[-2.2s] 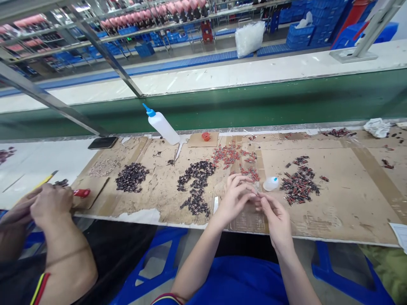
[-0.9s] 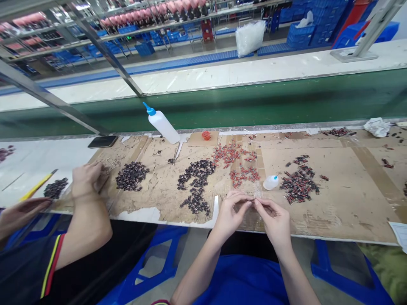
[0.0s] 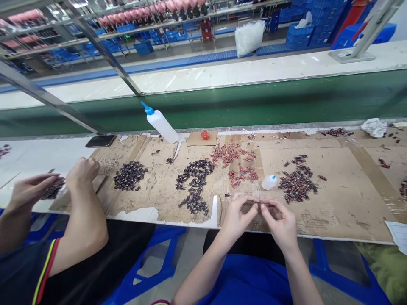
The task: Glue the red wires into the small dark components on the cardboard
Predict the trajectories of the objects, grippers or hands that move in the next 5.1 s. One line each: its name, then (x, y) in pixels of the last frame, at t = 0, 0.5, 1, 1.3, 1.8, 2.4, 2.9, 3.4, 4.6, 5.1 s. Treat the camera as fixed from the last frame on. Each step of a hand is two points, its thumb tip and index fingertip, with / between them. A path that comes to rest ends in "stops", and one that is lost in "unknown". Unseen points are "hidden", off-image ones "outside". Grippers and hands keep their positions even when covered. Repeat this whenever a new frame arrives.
small glue bottle with blue nozzle: (269, 182) (269, 182) (278, 190) (280, 194) (269, 197) (270, 197) (275, 195) (268, 181) stops
small red wire piece: hidden hidden hidden hidden hidden hidden hidden hidden (237, 187) (255, 194)
left hand: (255, 204)/(259, 203) (225, 193)/(233, 196) (248, 200)/(249, 200) (245, 204)/(247, 197) (244, 201)/(246, 198) (244, 201)/(245, 198) (244, 202)/(245, 198) (227, 187)/(231, 185) (229, 189)/(234, 189) (245, 203)/(248, 199)
right hand: (260, 205)/(259, 205) (264, 188)/(273, 178) (271, 196)/(278, 192) (280, 189)/(279, 194) (265, 192)/(267, 199) (267, 191)/(267, 197) (271, 191)/(273, 193) (260, 183)/(274, 178) (244, 189)/(243, 191) (258, 194)/(255, 194)

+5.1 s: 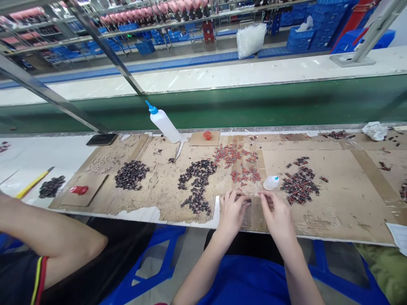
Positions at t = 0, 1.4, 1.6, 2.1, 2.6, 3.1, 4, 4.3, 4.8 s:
small glue bottle with blue nozzle: (272, 182) (272, 182) (272, 182) (272, 182) (272, 182) (271, 182) (280, 186) (284, 187) (289, 195)
small red wire piece: (258, 195) (254, 200) (255, 201) (258, 206) hidden hidden hidden hidden hidden
left hand: (247, 203)/(251, 200) (249, 202)/(253, 201) (250, 204)/(255, 203) (253, 210)/(254, 203) (206, 201)/(205, 191) (212, 186)/(209, 170) (218, 168)/(225, 170) (221, 174)/(226, 178) (245, 201)/(245, 201)
right hand: (261, 194)/(257, 195) (253, 203)/(251, 201) (255, 205)/(252, 202) (256, 209)/(256, 207) (298, 194)/(303, 184) (269, 189)/(277, 176) (271, 190)/(281, 186) (276, 191)/(283, 186) (281, 194)/(284, 192)

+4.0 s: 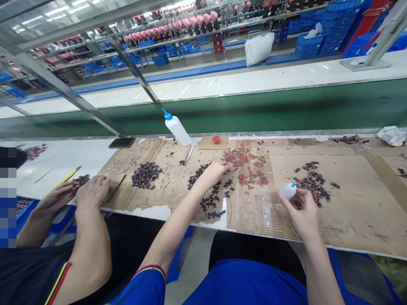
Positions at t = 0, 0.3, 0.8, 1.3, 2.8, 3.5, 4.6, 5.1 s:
small glue bottle with blue nozzle: (287, 191) (292, 192) (298, 200) (280, 201) (275, 201) (287, 190) (279, 188) (279, 188)
left hand: (226, 171)/(232, 173) (228, 177)/(233, 181) (252, 205)/(252, 206) (245, 204)/(249, 198) (248, 204)/(250, 196) (247, 200)/(249, 192) (256, 204)/(259, 201) (250, 201)/(256, 203)
right hand: (279, 195)/(289, 191) (284, 196)/(291, 191) (289, 199)/(292, 197) (276, 198)/(275, 200) (271, 196)/(271, 204) (280, 195)/(292, 191) (264, 202)/(262, 203) (260, 204)/(259, 202)

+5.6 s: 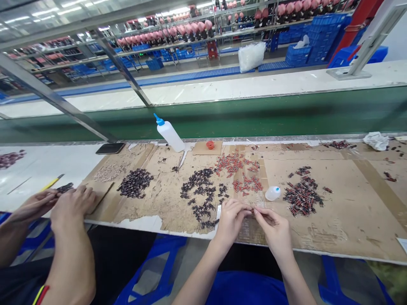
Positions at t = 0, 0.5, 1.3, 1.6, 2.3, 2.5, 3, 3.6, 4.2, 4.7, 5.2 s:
small glue bottle with blue nozzle: (273, 193) (273, 193) (272, 193) (278, 196) (273, 207) (271, 206) (271, 205) (271, 205) (274, 191) stops
left hand: (248, 209)/(253, 212) (250, 212)/(253, 210) (225, 196)/(232, 198) (242, 202)/(246, 204) (247, 210)/(250, 202) (247, 210)/(250, 204) (248, 210)/(250, 206) (247, 210)/(250, 206) (244, 194)/(244, 195) (245, 197)/(248, 199) (249, 205)/(253, 202)
right hand: (253, 212)/(251, 211) (255, 213)/(252, 213) (270, 199)/(277, 189) (268, 199)/(280, 197) (269, 202)/(274, 209) (268, 201)/(273, 209) (270, 200)/(274, 209) (269, 201)/(274, 210) (264, 194)/(278, 187) (258, 206)/(261, 201) (256, 204)/(257, 204)

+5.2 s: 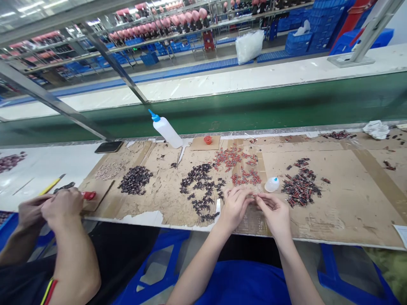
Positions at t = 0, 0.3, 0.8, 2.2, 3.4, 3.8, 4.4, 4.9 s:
small dark component: (248, 202) (248, 202) (250, 202) (251, 208) (254, 204) (255, 207) (257, 205) hidden
small red wire piece: (254, 195) (255, 200) (254, 202) (254, 208) (257, 204) (257, 207) (259, 205) hidden
left hand: (248, 198)/(252, 195) (244, 204)/(246, 202) (243, 203)/(250, 206) (248, 207)/(251, 213) (252, 208)/(253, 204) (252, 210)/(253, 203) (252, 206)/(248, 198) (230, 198)/(232, 196)
right hand: (255, 197)/(256, 197) (255, 201)/(256, 202) (256, 202)/(256, 203) (255, 209)/(254, 210) (259, 210)/(255, 207) (259, 208)/(259, 199) (261, 208)/(261, 198) (294, 198)/(303, 190)

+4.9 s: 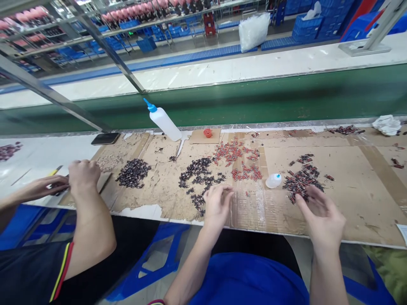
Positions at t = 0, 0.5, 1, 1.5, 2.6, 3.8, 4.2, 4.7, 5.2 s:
small glue bottle with blue nozzle: (273, 180) (273, 181) (289, 194) (271, 201) (267, 200) (273, 182) stops
small red wire piece: hidden hidden hidden hidden hidden (257, 195) (260, 199) (251, 202) (251, 203)
left hand: (230, 194)/(233, 191) (219, 185)/(225, 186) (243, 204)/(246, 204) (243, 206)/(246, 201) (243, 205)/(246, 201) (247, 199)/(255, 201) (245, 208)/(247, 199) (240, 200)/(245, 201) (243, 200)/(248, 205)
right hand: (296, 195)/(306, 187) (268, 184)/(276, 180) (289, 195)/(287, 194) (267, 197)/(269, 205) (265, 196)/(268, 205) (256, 200)/(252, 201) (261, 200)/(258, 194) (252, 203)/(250, 203) (249, 206)/(249, 204)

